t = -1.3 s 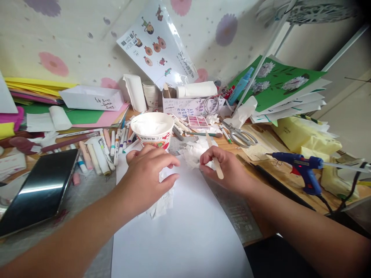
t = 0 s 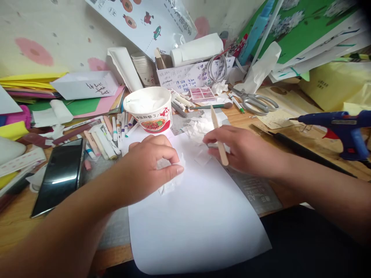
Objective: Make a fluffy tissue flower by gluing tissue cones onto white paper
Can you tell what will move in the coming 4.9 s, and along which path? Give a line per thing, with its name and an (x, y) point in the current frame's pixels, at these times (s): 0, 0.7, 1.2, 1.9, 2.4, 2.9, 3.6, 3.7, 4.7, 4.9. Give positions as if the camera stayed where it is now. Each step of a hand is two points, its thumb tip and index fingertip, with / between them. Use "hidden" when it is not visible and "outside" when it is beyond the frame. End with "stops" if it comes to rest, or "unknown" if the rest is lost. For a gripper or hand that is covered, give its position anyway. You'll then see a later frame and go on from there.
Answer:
pointed wooden craft stick with green print: (219, 137) (228, 207) (224, 207) (213, 177) (212, 156) (206, 158) (213, 152) (213, 152) (211, 155) (208, 155)
white tissue square: (172, 168) (173, 179) (177, 177) (175, 171) (174, 168) hidden hidden hidden hidden hidden
left hand: (181, 166)/(173, 174) (171, 182)/(159, 194) (174, 177)/(162, 192) (163, 181)/(159, 192) (162, 162)/(165, 163) (154, 152)/(159, 153) (172, 172)/(185, 176) (172, 172)/(185, 177) (171, 166)/(172, 172) (173, 165)/(174, 171)
right hand: (212, 150)/(207, 147) (212, 207)/(203, 207) (211, 203)/(202, 204) (203, 180)/(195, 182) (198, 156)/(198, 163) (194, 156)/(196, 162) (205, 149)/(208, 155) (205, 150)/(208, 155) (198, 154)/(200, 160) (195, 155)/(198, 161)

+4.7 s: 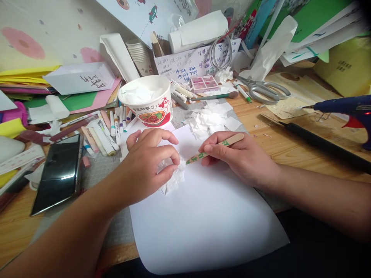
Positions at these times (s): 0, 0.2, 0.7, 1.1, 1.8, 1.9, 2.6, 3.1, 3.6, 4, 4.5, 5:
pointed wooden craft stick with green print: (216, 148) (213, 148) (220, 151) (232, 138) (218, 142) (218, 140) (202, 169) (212, 229) (199, 176) (180, 141) (235, 102) (219, 117)
white tissue square: (204, 151) (204, 151) (204, 151) (204, 151) (202, 153) (202, 153) (167, 174) (167, 177) (167, 173) (166, 165) hidden hidden
left hand: (172, 161)/(173, 168) (175, 160)/(175, 166) (168, 148)/(172, 150) (172, 167)/(173, 172) (170, 159)/(180, 165) (167, 154)/(178, 158) (164, 183)/(161, 188) (162, 167)/(164, 175) (161, 159)/(164, 164) (160, 158)/(165, 161) (154, 145)/(158, 151) (167, 156)/(169, 138)
right hand: (201, 147)/(204, 155) (198, 149)/(201, 155) (210, 147)/(213, 155) (224, 133)/(221, 141) (214, 152)/(208, 149) (214, 150)/(209, 149) (195, 189)/(177, 179) (189, 229)/(179, 210) (182, 181)/(179, 180) (168, 142)/(179, 161) (223, 121)/(227, 131) (198, 140)/(204, 142)

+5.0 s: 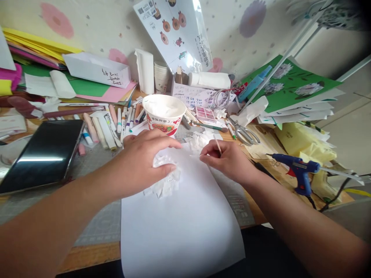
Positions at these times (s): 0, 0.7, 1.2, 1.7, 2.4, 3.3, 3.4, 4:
pointed wooden craft stick with green print: (218, 145) (220, 173) (199, 180) (194, 150) (201, 161) (237, 133) (236, 137) (235, 140)
white tissue square: (200, 156) (172, 179) (171, 177) (177, 174) hidden hidden hidden hidden
left hand: (174, 163)/(178, 150) (166, 178)/(166, 178) (167, 172)/(166, 168) (167, 175)/(169, 179) (166, 168)/(168, 173) (168, 161)/(170, 164) (169, 156)/(170, 160) (173, 153)/(175, 153)
right hand: (199, 157)/(202, 160) (214, 167)/(203, 176) (183, 180)/(185, 183) (179, 150)/(185, 161) (202, 149)/(199, 163) (232, 143)/(230, 149) (227, 154)/(227, 152) (222, 158)/(224, 161)

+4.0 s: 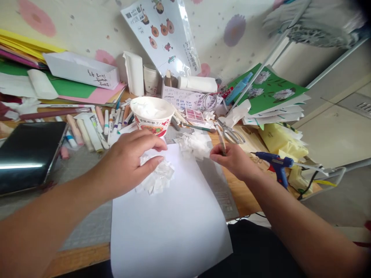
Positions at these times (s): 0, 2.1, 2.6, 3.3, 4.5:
pointed wooden craft stick with green print: (221, 139) (213, 183) (196, 195) (209, 186) (244, 144)
left hand: (161, 153)/(163, 152) (151, 184)/(147, 192) (150, 182)/(142, 187) (154, 180)/(150, 183) (159, 166)/(170, 178)
right hand: (210, 157)/(212, 160) (195, 183)/(189, 184) (189, 190)/(178, 191) (193, 187)/(187, 187) (229, 141)/(222, 153)

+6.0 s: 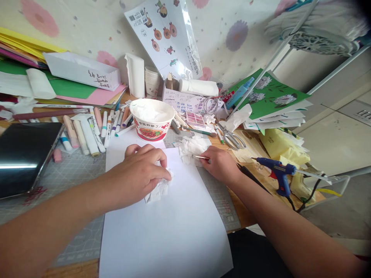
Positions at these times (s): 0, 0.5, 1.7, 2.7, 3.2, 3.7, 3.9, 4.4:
pointed wooden craft stick with green print: (203, 158) (203, 160) (200, 178) (210, 165) (201, 200) (194, 180) (194, 173) (203, 172)
white tissue square: hidden (197, 161) (177, 206) (171, 177) (165, 184) (162, 182) (161, 180) hidden
left hand: (157, 173)/(168, 183) (157, 174)/(168, 184) (157, 171)/(168, 182) (163, 175)/(168, 183) (161, 176)/(168, 183) (157, 185)/(167, 181) (161, 186)/(163, 179) (160, 174)/(161, 180)
right hand: (203, 159)/(202, 163) (204, 163)/(202, 164) (188, 200)/(192, 203) (200, 160)/(184, 173) (181, 197)/(176, 195) (178, 180)/(174, 184) (178, 175)/(176, 182) (187, 173)/(184, 181)

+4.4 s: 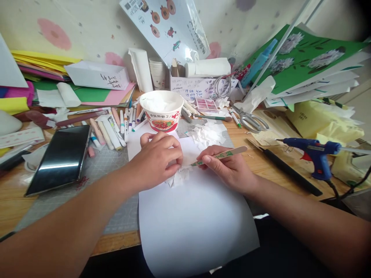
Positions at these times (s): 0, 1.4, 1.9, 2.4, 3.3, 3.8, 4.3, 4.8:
pointed wooden craft stick with green print: (219, 156) (223, 135) (200, 163) (193, 161) (215, 194) (221, 163) (238, 125) (228, 139)
white tissue square: hidden (213, 143) (186, 169) (181, 166) (186, 169) (185, 168) hidden hidden
left hand: (176, 162)/(177, 167) (179, 161)/(179, 166) (180, 163)/(180, 167) (185, 177)/(181, 171) (182, 169)/(179, 169) (180, 167)/(178, 170) (173, 160)/(175, 160) (176, 166)/(180, 151)
right hand: (201, 158)/(200, 166) (219, 139)/(220, 143) (193, 183)/(196, 184) (193, 174)/(196, 177) (199, 187)/(191, 182) (206, 165)/(201, 169) (233, 136)/(228, 139) (227, 147)/(225, 147)

